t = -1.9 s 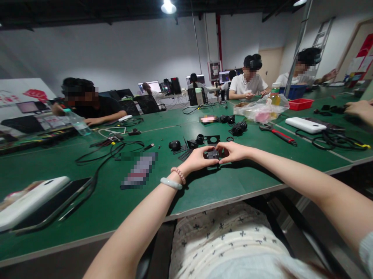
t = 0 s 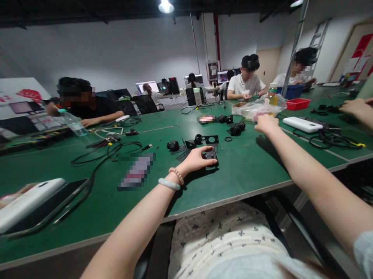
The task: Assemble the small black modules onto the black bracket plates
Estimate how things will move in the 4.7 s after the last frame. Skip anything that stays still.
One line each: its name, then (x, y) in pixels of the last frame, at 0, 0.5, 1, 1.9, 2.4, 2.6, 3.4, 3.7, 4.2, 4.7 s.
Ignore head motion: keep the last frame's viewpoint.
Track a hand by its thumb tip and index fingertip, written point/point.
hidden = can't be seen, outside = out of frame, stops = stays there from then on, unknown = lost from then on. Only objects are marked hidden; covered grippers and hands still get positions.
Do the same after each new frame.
red-handled adjustable wrench: hidden hidden (272, 131) (224, 140) (221, 143) (221, 143) (220, 145) stops
black module with attached bracket plate: (210, 156) (210, 156) (209, 155) (198, 143) (197, 143) stops
left hand: (215, 162)/(213, 149) (216, 163)/(214, 149) (215, 161)/(212, 148) (193, 141)/(199, 134) (190, 142)/(198, 134) (192, 144)/(199, 135) (192, 144)/(200, 136) (194, 145)/(200, 136) (196, 145)/(200, 135) (199, 148)/(198, 134)

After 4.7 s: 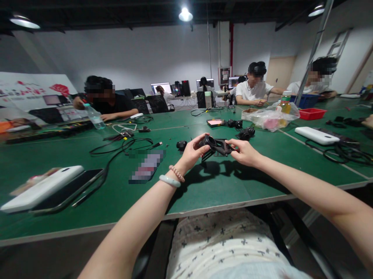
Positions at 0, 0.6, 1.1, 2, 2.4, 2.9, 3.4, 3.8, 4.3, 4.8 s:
red-handled adjustable wrench: (231, 147) (231, 149) (231, 153) (232, 147) (232, 147) (233, 147) (248, 142) (261, 147) (257, 139) (282, 139)
black module with attached bracket plate: (206, 145) (206, 145) (206, 147) (209, 143) (209, 144) (209, 145) (210, 150) (214, 155) (215, 157) (216, 157)
left hand: (210, 148)/(209, 135) (212, 151)/(210, 136) (214, 155)/(213, 138) (204, 144)/(210, 136) (205, 144)/(210, 136) (209, 148)/(210, 136) (216, 158)/(214, 141) (219, 163)/(217, 146) (220, 165)/(219, 149) (220, 165)/(220, 149)
right hand: (234, 153)/(224, 145) (233, 154)/(224, 146) (233, 155)/(224, 150) (233, 153)/(225, 142) (233, 153)/(224, 144) (233, 153)/(225, 145) (246, 145)/(241, 139) (259, 149)/(257, 148) (257, 144)/(252, 137) (273, 137)/(283, 135)

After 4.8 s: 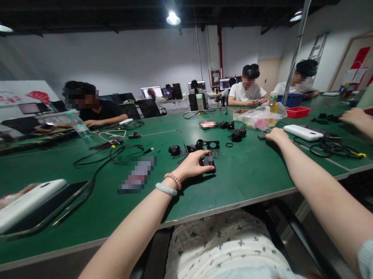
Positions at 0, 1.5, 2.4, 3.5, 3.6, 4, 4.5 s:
red-handled adjustable wrench: (272, 139) (279, 146) stops
black module with attached bracket plate: (208, 161) (235, 134) (223, 137) stops
black bracket plate with round hole: (213, 145) (213, 145) (215, 157) (214, 160) stops
left hand: (213, 168)/(213, 153) (214, 165)/(215, 154) (207, 161)/(207, 161) (206, 161)/(208, 150) (206, 161)/(208, 149) (205, 159)/(206, 148) (203, 155)/(200, 138)
right hand: (264, 137)/(273, 134) (233, 137)/(233, 130) (223, 142)/(220, 134) (203, 148)/(197, 142) (202, 147)/(197, 142) (205, 149)/(203, 146) (205, 149)/(202, 143)

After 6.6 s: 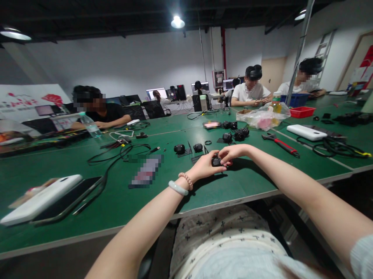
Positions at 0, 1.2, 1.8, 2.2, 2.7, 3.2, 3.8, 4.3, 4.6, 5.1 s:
small black module: (216, 161) (202, 154) (206, 152) (205, 152) (204, 149) (202, 149) (212, 160) (211, 159) (212, 160) (208, 157)
black bracket plate with round hole: (222, 160) (220, 162) (220, 162) (220, 163) (220, 164) (213, 153) stops
black retaining ring: hidden hidden hidden hidden hidden hidden hidden (232, 146) (231, 144) (217, 152)
left hand: (226, 169)/(222, 153) (205, 157)/(202, 153) (210, 156)/(205, 154) (213, 157)/(206, 144) (210, 152)/(206, 144) (208, 154)/(206, 143) (218, 167)/(218, 155) (218, 167)/(218, 155) (218, 167)/(218, 155) (215, 163)/(213, 151)
right hand: (222, 165)/(224, 165) (219, 157)/(209, 152) (219, 158)/(208, 154) (216, 158)/(208, 153) (215, 161)/(217, 155) (221, 148)/(219, 148) (224, 145)/(223, 139) (231, 147)/(232, 142) (230, 146)/(232, 141) (218, 155)/(215, 151)

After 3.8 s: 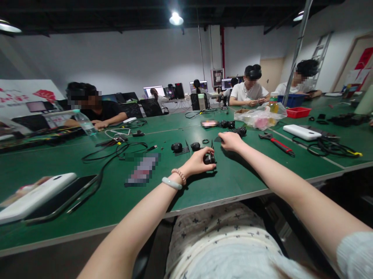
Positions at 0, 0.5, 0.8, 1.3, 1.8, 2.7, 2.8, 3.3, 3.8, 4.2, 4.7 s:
black retaining ring: hidden (229, 145) (228, 144) (214, 152) (211, 154) (211, 154) (211, 154) (211, 154) (211, 154) hidden hidden
left hand: (214, 166)/(215, 154) (215, 166)/(215, 154) (215, 166)/(215, 154) (212, 162)/(210, 150) stops
right hand: (221, 145)/(220, 138) (228, 147)/(229, 142) (227, 146)/(229, 141) (215, 154)/(212, 150) (214, 159)/(209, 153) (212, 158)/(209, 154) (212, 157)/(209, 154) (210, 153)/(210, 155) (209, 151)/(211, 156) stops

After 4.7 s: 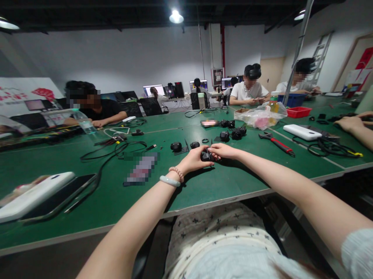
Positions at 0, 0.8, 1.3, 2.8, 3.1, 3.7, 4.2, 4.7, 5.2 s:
right hand: (208, 150)/(212, 155) (208, 151)/(213, 158) (208, 151)/(213, 158) (210, 158)/(210, 156) (208, 154)/(211, 159) (212, 162)/(209, 154) (211, 160)/(209, 155) (210, 156)/(212, 159) (210, 155)/(211, 156)

